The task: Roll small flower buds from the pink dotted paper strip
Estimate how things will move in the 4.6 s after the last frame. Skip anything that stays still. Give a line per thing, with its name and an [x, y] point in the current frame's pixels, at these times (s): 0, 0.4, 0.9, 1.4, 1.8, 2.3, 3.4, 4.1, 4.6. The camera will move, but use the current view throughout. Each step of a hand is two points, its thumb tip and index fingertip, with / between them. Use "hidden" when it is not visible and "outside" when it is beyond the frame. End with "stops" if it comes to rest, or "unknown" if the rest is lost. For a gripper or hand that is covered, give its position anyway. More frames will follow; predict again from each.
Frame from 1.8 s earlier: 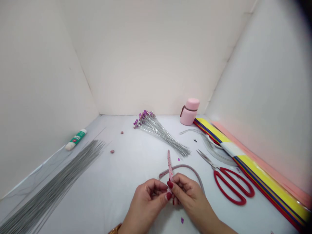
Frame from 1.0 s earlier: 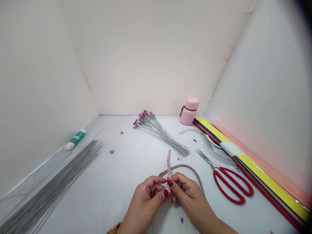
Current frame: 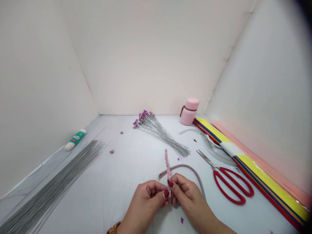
pink dotted paper strip: [169, 178] [166, 178] [165, 187] [166, 188] [166, 187] [164, 190] stops
left hand: [171, 192]/[171, 196] [168, 187]/[164, 184] [163, 185]/[161, 184] [165, 187]/[165, 190] [166, 187]/[167, 186] [164, 184]/[163, 186] [164, 185]/[165, 187] [164, 182]/[163, 191] [165, 185]/[165, 191]
right hand: [169, 180]/[171, 194] [172, 186]/[164, 180] [169, 192]/[163, 197] [167, 186]/[168, 197] [165, 189]/[168, 198] [162, 193]/[164, 197] [162, 192]/[167, 199] [164, 190]/[166, 202] [163, 190]/[167, 202]

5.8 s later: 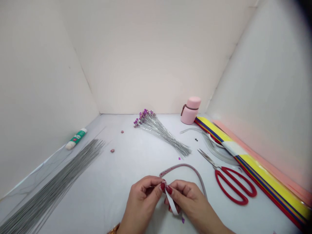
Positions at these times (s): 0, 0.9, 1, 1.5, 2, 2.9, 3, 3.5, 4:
left hand: [165, 184]/[167, 187] [166, 187]/[170, 189] [164, 184]/[167, 188] [161, 189]/[168, 189] [166, 188]/[167, 187] [163, 185]/[168, 184] [165, 185]/[168, 184] [166, 181]/[165, 180] [161, 187]/[167, 188]
right hand: [167, 185]/[168, 201] [168, 185]/[166, 198] [166, 186]/[165, 197] [168, 186]/[164, 197] [169, 183]/[167, 199] [168, 184]/[166, 193] [168, 184]/[166, 194] [165, 191]/[167, 201] [168, 185]/[162, 198]

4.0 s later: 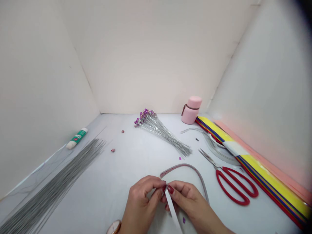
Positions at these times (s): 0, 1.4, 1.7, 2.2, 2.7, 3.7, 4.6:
pink dotted paper strip: [168, 196] [168, 198] [169, 196] [165, 189] [167, 194] [166, 195] [165, 190]
left hand: [161, 187]/[167, 189] [165, 186]/[168, 188] [166, 183]/[166, 186] [165, 185]/[166, 187] [160, 186]/[166, 187] [162, 188]/[168, 189] [166, 182]/[165, 186]

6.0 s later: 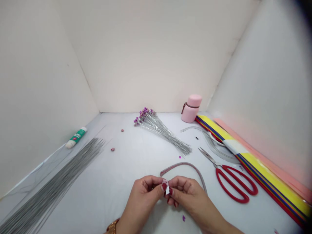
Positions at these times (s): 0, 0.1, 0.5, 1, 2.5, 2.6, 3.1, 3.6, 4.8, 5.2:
left hand: [169, 183]/[171, 189] [169, 183]/[171, 190] [168, 182]/[171, 191] [167, 184]/[166, 189] [166, 180]/[167, 187] [166, 180]/[167, 187] [167, 180]/[167, 185] [166, 182]/[167, 187] [162, 183]/[168, 190] [166, 188]/[171, 185]
right hand: [166, 188]/[166, 191] [166, 187]/[165, 192] [167, 188]/[166, 193] [167, 185]/[166, 194] [169, 190]/[167, 191] [170, 187]/[169, 190] [170, 184]/[172, 186] [168, 187]/[171, 191] [166, 187]/[169, 196] [169, 182]/[169, 195]

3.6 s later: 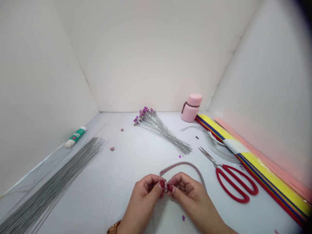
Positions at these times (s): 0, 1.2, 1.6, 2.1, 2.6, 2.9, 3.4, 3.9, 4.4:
left hand: [167, 182]/[167, 187] [162, 183]/[168, 189] [166, 188]/[171, 185] [168, 183]/[173, 186] [167, 181]/[169, 187] [168, 183]/[171, 189] [164, 189]/[172, 188] [163, 183]/[165, 191] [167, 187]/[170, 187]
right hand: [168, 186]/[171, 191] [166, 187]/[169, 195] [169, 182]/[169, 195] [167, 185]/[170, 198] [167, 186]/[169, 201] [168, 182]/[166, 196] [169, 184]/[166, 199] [169, 186]/[166, 192] [171, 185]/[164, 183]

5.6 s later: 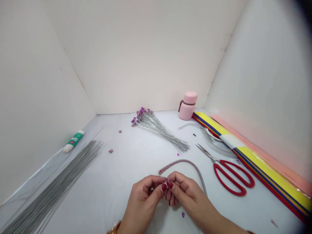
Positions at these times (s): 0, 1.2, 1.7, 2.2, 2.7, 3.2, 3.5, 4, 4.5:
left hand: [167, 185]/[170, 185] [159, 189]/[166, 186] [162, 188]/[166, 191] [160, 189]/[167, 189] [160, 187]/[167, 191] [161, 188]/[168, 184] [161, 190]/[168, 187] [162, 188]/[168, 192] [160, 187]/[168, 185]
right hand: [168, 183]/[168, 192] [170, 187]/[161, 187] [171, 191]/[162, 191] [173, 188]/[163, 187] [172, 189]/[163, 185] [172, 185]/[164, 182] [171, 188]/[163, 184] [172, 190]/[163, 188] [170, 184]/[162, 179]

